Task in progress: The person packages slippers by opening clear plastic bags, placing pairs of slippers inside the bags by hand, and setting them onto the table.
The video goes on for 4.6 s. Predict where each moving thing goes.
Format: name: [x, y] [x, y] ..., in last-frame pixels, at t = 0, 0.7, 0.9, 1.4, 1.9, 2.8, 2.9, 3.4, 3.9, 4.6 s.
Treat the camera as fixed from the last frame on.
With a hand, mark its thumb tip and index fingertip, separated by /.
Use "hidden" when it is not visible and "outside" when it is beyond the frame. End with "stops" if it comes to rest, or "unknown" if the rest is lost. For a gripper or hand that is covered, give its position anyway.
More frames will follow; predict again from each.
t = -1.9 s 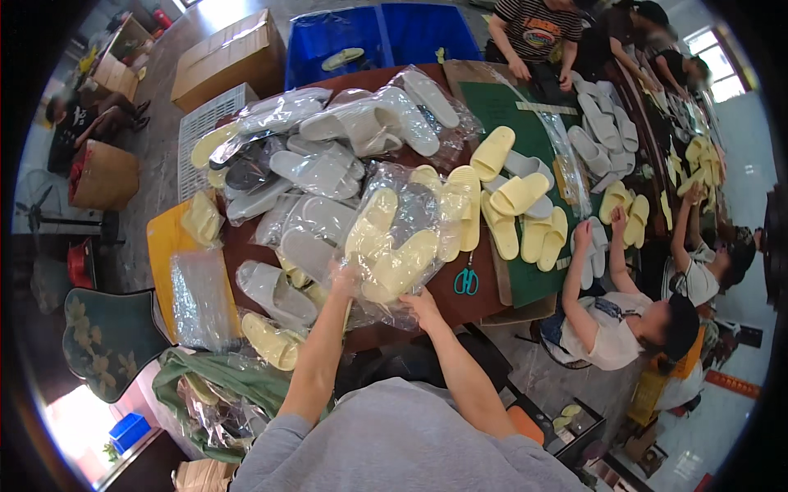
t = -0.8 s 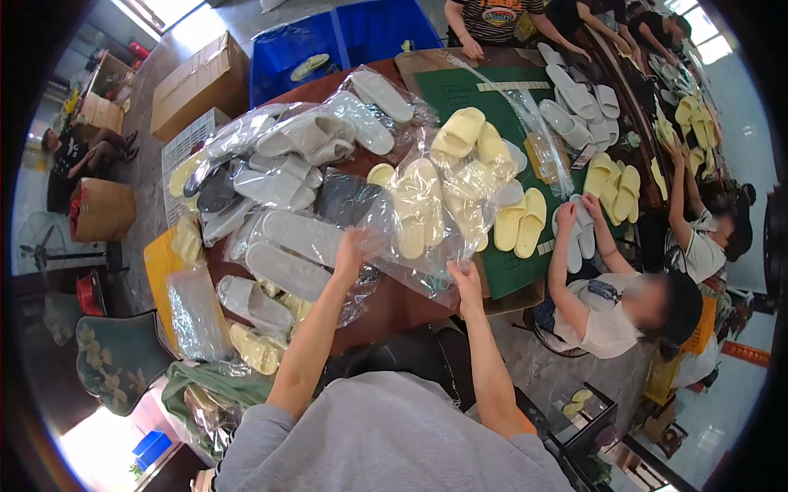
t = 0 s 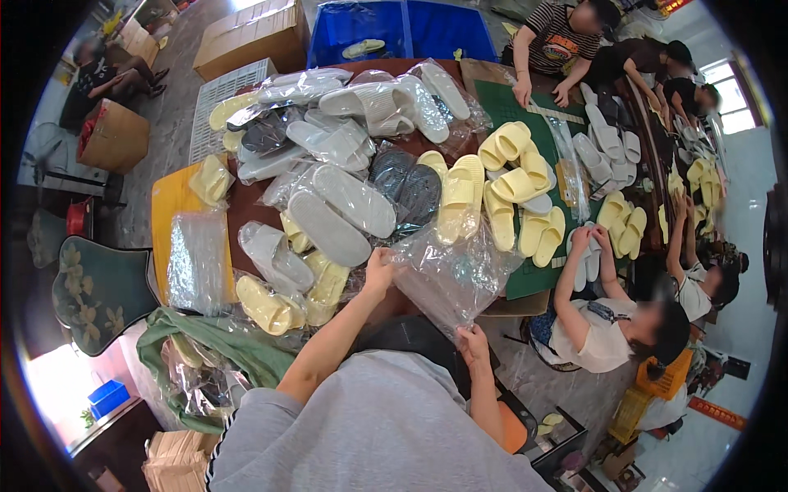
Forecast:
clear plastic bag: [453, 271] [454, 270] [427, 268] [422, 261] [532, 220] [569, 180] [570, 178] [602, 172] [590, 180] [501, 254]
clear plastic bag: [335, 212] [342, 209] [337, 213] [350, 240] [523, 175] [572, 162] [574, 163] [606, 161] [590, 170] [500, 245]
light grey slipper: [327, 228] [331, 222] [321, 218] [337, 236] [492, 160] [526, 151] [524, 157] [559, 166] [529, 156] [529, 156]
light grey slipper: [353, 200] [358, 197] [356, 204] [382, 241] [531, 198] [575, 165] [573, 171] [571, 195] [545, 215] [545, 215]
left hand: [400, 264]/[395, 253] [338, 246]/[334, 244] [319, 240]/[323, 237] [329, 269]/[333, 260] [486, 202]/[483, 196] [551, 110]/[554, 111] [538, 108]/[543, 110] [563, 113]/[569, 112] [543, 119]/[551, 117] [448, 306]/[495, 241]
right hand: [459, 327]/[463, 318] [475, 322]/[466, 304] [444, 298]/[437, 297] [416, 273]/[416, 277] [549, 240]/[543, 241] [627, 177]/[616, 178] [627, 173]/[618, 174] [671, 180]/[659, 168] [653, 190]/[641, 182] [574, 230]/[558, 224]

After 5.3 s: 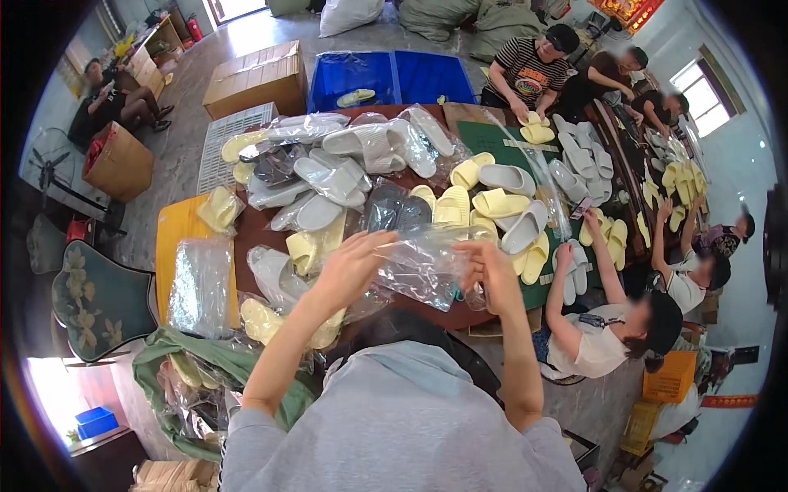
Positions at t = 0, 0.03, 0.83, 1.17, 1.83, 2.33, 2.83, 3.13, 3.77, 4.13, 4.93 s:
clear plastic bag: [425, 264] [426, 265] [331, 264] [301, 261] [324, 250] [325, 267] [323, 275] [310, 272] [311, 273] [327, 279] [334, 276]
clear plastic bag: [425, 258] [426, 258] [337, 257] [307, 253] [326, 239] [328, 260] [322, 268] [317, 271] [315, 279] [330, 279] [339, 285]
left hand: [382, 266]/[394, 253] [377, 264]/[390, 252] [277, 238]/[295, 229] [234, 239]/[256, 229] [277, 259]/[279, 254] [259, 262]/[274, 246] [256, 270]/[272, 252] [235, 263]/[249, 251] [263, 279]/[281, 267] [271, 284]/[291, 270] [283, 289]/[303, 275]
right hand: [481, 246]/[461, 250] [485, 248]/[464, 252] [424, 247]/[425, 239] [376, 259]/[384, 236] [375, 209]/[370, 202] [402, 248]/[404, 248] [380, 242]/[384, 239] [402, 229]/[400, 220] [367, 247]/[368, 229] [377, 248]/[376, 234] [394, 259]/[398, 253]

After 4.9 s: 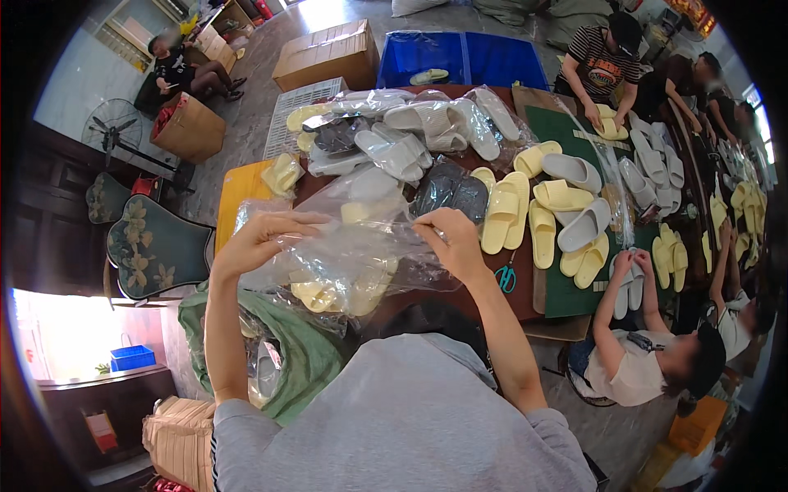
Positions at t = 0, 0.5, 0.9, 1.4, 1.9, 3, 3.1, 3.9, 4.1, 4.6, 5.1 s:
clear plastic bag: [351, 240] [323, 252] [276, 212] [328, 218] [350, 256] [273, 237] [267, 235] [255, 247] [251, 249] [258, 236] [260, 237]
clear plastic bag: [355, 248] [332, 258] [297, 265] [329, 227] [351, 260] [275, 238] [268, 236] [255, 248] [252, 249] [258, 236] [260, 237]
left hand: [297, 245]/[319, 235] [264, 265]/[284, 255] [175, 235]/[191, 224] [214, 219]/[231, 205] [263, 273]/[275, 263] [238, 262]/[243, 260] [236, 262]/[240, 261] [240, 276]/[241, 279] [237, 277]/[230, 280] [286, 280]/[268, 263] [265, 271]/[261, 260]
right hand: [418, 231]/[423, 226] [413, 253]/[411, 230] [417, 230]/[422, 222] [440, 196]/[429, 176] [452, 180]/[423, 208] [272, 178]/[270, 164] [255, 175]/[251, 158] [271, 247]/[257, 241] [277, 248]/[265, 242] [274, 246]/[263, 237] [425, 216]/[424, 210]

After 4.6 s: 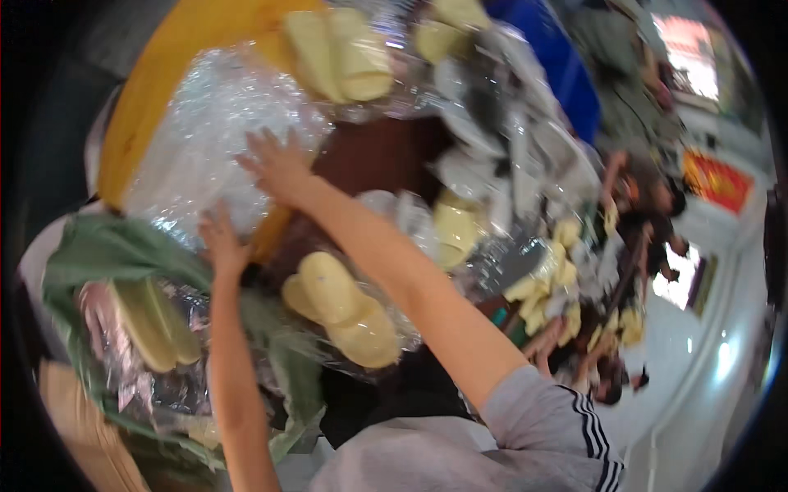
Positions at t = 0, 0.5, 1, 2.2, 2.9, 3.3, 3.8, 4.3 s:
clear plastic bag: [507, 248] [507, 248] [507, 261] [562, 288] [478, 304] [454, 296] [490, 318] [490, 318]
black slipper: [517, 231] [517, 231] [521, 248] [632, 262] stops
black slipper: [522, 258] [522, 258] [511, 263] [587, 266] stops
clear plastic bag: [553, 161] [553, 161] [553, 161] [553, 161] [553, 161] [558, 164] [572, 229] [565, 276]
pair of light grey slippers: [553, 161] [553, 161] [553, 161] [553, 161] [553, 161] [558, 164] [572, 229] [563, 278]
left hand: [246, 244]/[218, 203] [300, 309]/[291, 283] [504, 310]/[495, 290] [572, 282]/[576, 259] [450, 312]/[442, 297] [436, 313]/[429, 301] [526, 317]/[513, 302] [562, 321]/[557, 303]
right hand: [256, 187]/[238, 158] [524, 282]/[525, 273] [535, 279]/[546, 267] [572, 342]/[575, 337] [499, 340]/[495, 329] [594, 200]/[606, 189] [607, 259]/[606, 253] [569, 345]/[566, 336]

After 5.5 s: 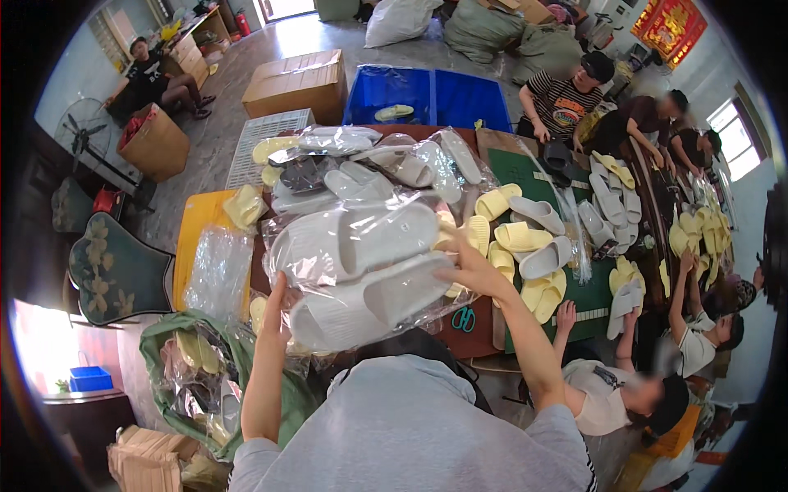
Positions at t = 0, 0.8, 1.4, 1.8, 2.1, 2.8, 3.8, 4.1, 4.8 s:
clear plastic bag: [363, 271] [387, 277] [437, 272] [400, 278] [400, 284] [384, 302] [393, 311] stops
pair of light grey slippers: [363, 273] [411, 280] [472, 273] [528, 306] [568, 260] [563, 275] stops
clear plastic bag: [357, 184] [357, 184] [357, 184] [357, 184] [357, 184] [357, 184] [365, 229] [376, 243] [534, 222]
light grey slipper: [348, 188] [348, 188] [348, 188] [348, 188] [348, 188] [348, 188] [348, 235] [357, 245] [516, 210]
light grey slipper: [368, 180] [368, 180] [368, 180] [368, 180] [368, 180] [368, 180] [379, 225] [396, 250] [547, 230]
left hand: [277, 271]/[301, 270] [296, 242]/[307, 248] [358, 268]/[360, 275] [323, 268]/[322, 273] [343, 290]/[340, 293] [342, 321]/[325, 313] [357, 254]/[354, 252] [354, 266]/[354, 261] [496, 211]/[486, 200]
right hand: [438, 280]/[435, 237] [475, 296]/[476, 283] [517, 310]/[522, 300] [567, 322]/[567, 317] [586, 289]/[588, 283] [414, 315]/[410, 298] [371, 268]/[380, 264] [415, 257]/[417, 258] [577, 245]/[584, 231]

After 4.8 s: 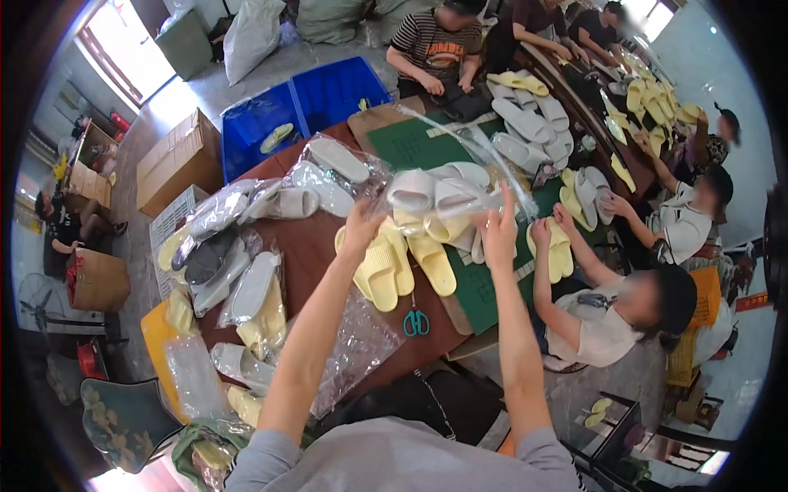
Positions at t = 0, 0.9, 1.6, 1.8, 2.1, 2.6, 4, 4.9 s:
clear plastic bag: [437, 197] [409, 244] [358, 278] [345, 290] [352, 315] [332, 345] [340, 351] [340, 351]
light grey slipper: [412, 193] [429, 206] [429, 206] [429, 206] [429, 206] [429, 206] hidden hidden
light grey slipper: [458, 197] [449, 248] [449, 248] [449, 248] [449, 248] [449, 248] [449, 248] hidden
pair of yellow slippers: [384, 264] [384, 264] [384, 264] [384, 264] [384, 264] [384, 264] [450, 188] [406, 169]
yellow slipper: [357, 255] [357, 255] [357, 255] [357, 255] [357, 255] [357, 255] [416, 179] [385, 202]
left hand: [379, 215]/[368, 205] [356, 217]/[357, 215] [336, 291]/[326, 291] [331, 320]/[298, 302] [312, 351]/[271, 327] [300, 393]/[286, 375] [296, 394]/[290, 391] [303, 400]/[295, 396]
right hand: [491, 209]/[494, 187] [469, 265]/[462, 258] [379, 332]/[375, 315] [371, 345]/[373, 321] [403, 319]/[414, 311] [409, 309]/[422, 292] [453, 185]/[473, 171] [365, 185]/[362, 183]

